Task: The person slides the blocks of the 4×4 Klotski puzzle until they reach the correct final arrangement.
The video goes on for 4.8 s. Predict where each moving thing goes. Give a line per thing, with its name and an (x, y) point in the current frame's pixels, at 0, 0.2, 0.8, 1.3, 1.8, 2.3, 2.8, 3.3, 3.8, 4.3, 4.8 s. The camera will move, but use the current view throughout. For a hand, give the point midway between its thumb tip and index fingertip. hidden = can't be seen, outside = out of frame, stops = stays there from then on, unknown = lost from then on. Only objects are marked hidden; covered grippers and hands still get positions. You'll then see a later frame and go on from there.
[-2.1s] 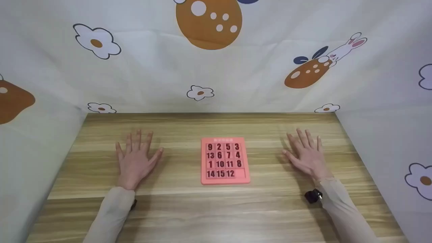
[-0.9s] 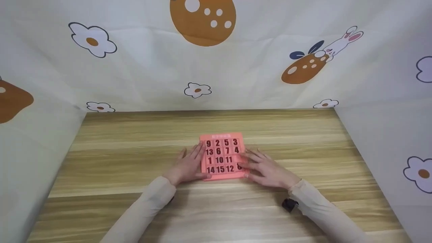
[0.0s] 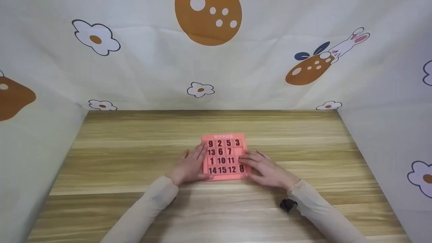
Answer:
pink number 1 tile: (212, 161) (212, 161) (212, 161) (212, 161) (212, 161) (212, 161) (212, 161) (212, 161) (212, 161) (212, 159) (211, 152)
pink number 6 tile: (220, 152) (220, 152) (220, 152) (220, 152) (220, 152) (220, 152) (229, 151) stops
pink number 7 tile: (229, 151) (229, 152) (230, 151) (230, 151) hidden hidden hidden (238, 151) stops
right hand: (239, 169) (232, 164) (231, 164) (232, 162) (227, 160) (226, 160) (225, 163) (220, 172) (211, 164) (213, 168) (218, 160)

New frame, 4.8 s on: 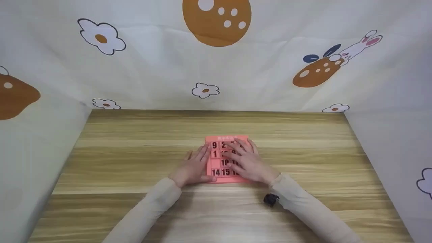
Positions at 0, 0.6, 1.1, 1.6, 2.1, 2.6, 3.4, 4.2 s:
pink number 2 tile: (223, 145) (223, 145) (223, 145) (223, 145) (223, 145) (223, 145) (224, 154) (224, 154)
pink number 9 tile: (215, 145) (215, 145) (215, 145) (215, 145) (215, 145) (215, 145) (215, 145) (223, 145)
pink number 10 tile: (225, 163) (216, 163) stops
pink number 13 tile: (224, 153) (224, 153) (225, 163) stops
right hand: (222, 162) (218, 170) (223, 165) (227, 155) (235, 155) (229, 154) (224, 163) (218, 162)

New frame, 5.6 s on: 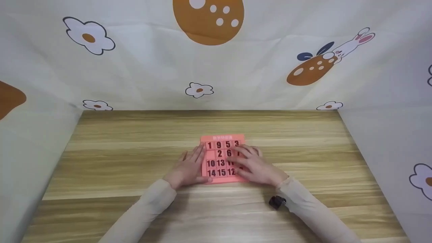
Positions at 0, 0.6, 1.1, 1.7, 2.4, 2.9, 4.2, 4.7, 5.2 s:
pink number 5 tile: (227, 144) (227, 144) (227, 144) (227, 144) (227, 144) (227, 144) (227, 144) (229, 153) (229, 153)
pink number 6 tile: (229, 153) (229, 153) (229, 153) (229, 153) (229, 153) (229, 153) (230, 162) stops
pink number 10 tile: (211, 163) (211, 157) stops
pink number 13 tile: (221, 163) (221, 163) (221, 163) (221, 163) (221, 164) (221, 173) stops
right hand: (228, 166) (212, 169) (213, 177) (225, 174) (224, 171) (232, 167) (230, 163) (230, 156) (222, 152)

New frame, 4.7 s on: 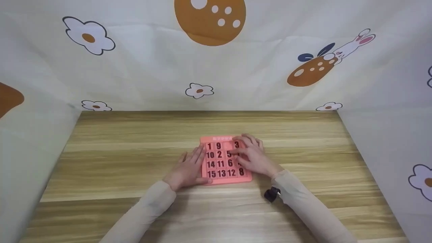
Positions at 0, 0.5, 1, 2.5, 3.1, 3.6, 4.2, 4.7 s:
pink number 2 tile: (219, 155) (219, 155) (219, 152) (219, 146) stops
pink number 9 tile: (219, 146) (222, 145) (228, 145) (228, 145) (228, 146) (229, 154) stops
right hand: (230, 157) (222, 153) (222, 161) (229, 160) (227, 153) (237, 150) (237, 155) (241, 160)

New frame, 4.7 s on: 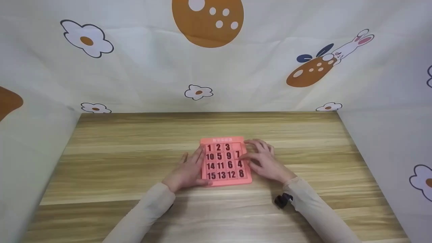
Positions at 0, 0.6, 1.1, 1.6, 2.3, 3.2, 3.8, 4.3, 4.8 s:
pink number 1 tile: (209, 148) (209, 148) (209, 148) (209, 148) (209, 148) (209, 148) (209, 148) (209, 148) (210, 157)
pink number 4 tile: (240, 164) (238, 157) stops
pink number 6 tile: (230, 165) (230, 165) (237, 164) stops
pink number 9 tile: (229, 156) (229, 156) (229, 156) (229, 156) (230, 165) stops
pink number 10 tile: (210, 157) (210, 157) (210, 157) (210, 157) (210, 157) (210, 157) (210, 157) (220, 156) (219, 157)
right hand: (241, 162) (241, 165) (240, 168) (232, 163) (234, 160) (225, 160) (222, 161) (221, 159) (215, 163)

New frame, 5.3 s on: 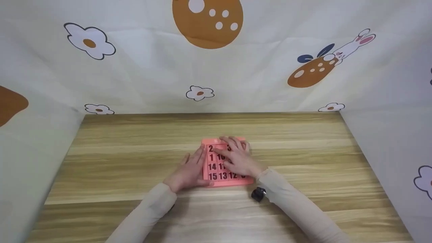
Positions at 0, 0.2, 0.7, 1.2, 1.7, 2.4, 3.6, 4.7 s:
pink number 3 tile: (229, 148) (226, 148) (220, 149) (220, 148) (220, 148) (220, 148) (229, 148) (229, 148)
pink number 4 tile: (239, 156) (239, 156) (239, 156) (239, 156) (239, 155) (238, 147) (238, 147) hidden
pink number 5 tile: (226, 158) (226, 158) (226, 158) (226, 158) (226, 158) (240, 161) hidden hidden
pink number 7 tile: (238, 147) (238, 147) (238, 147) (230, 149) (229, 155) stops
right hand: (216, 156) (221, 153) (226, 154) (234, 154) (241, 162) (239, 161) (230, 154) (215, 163)

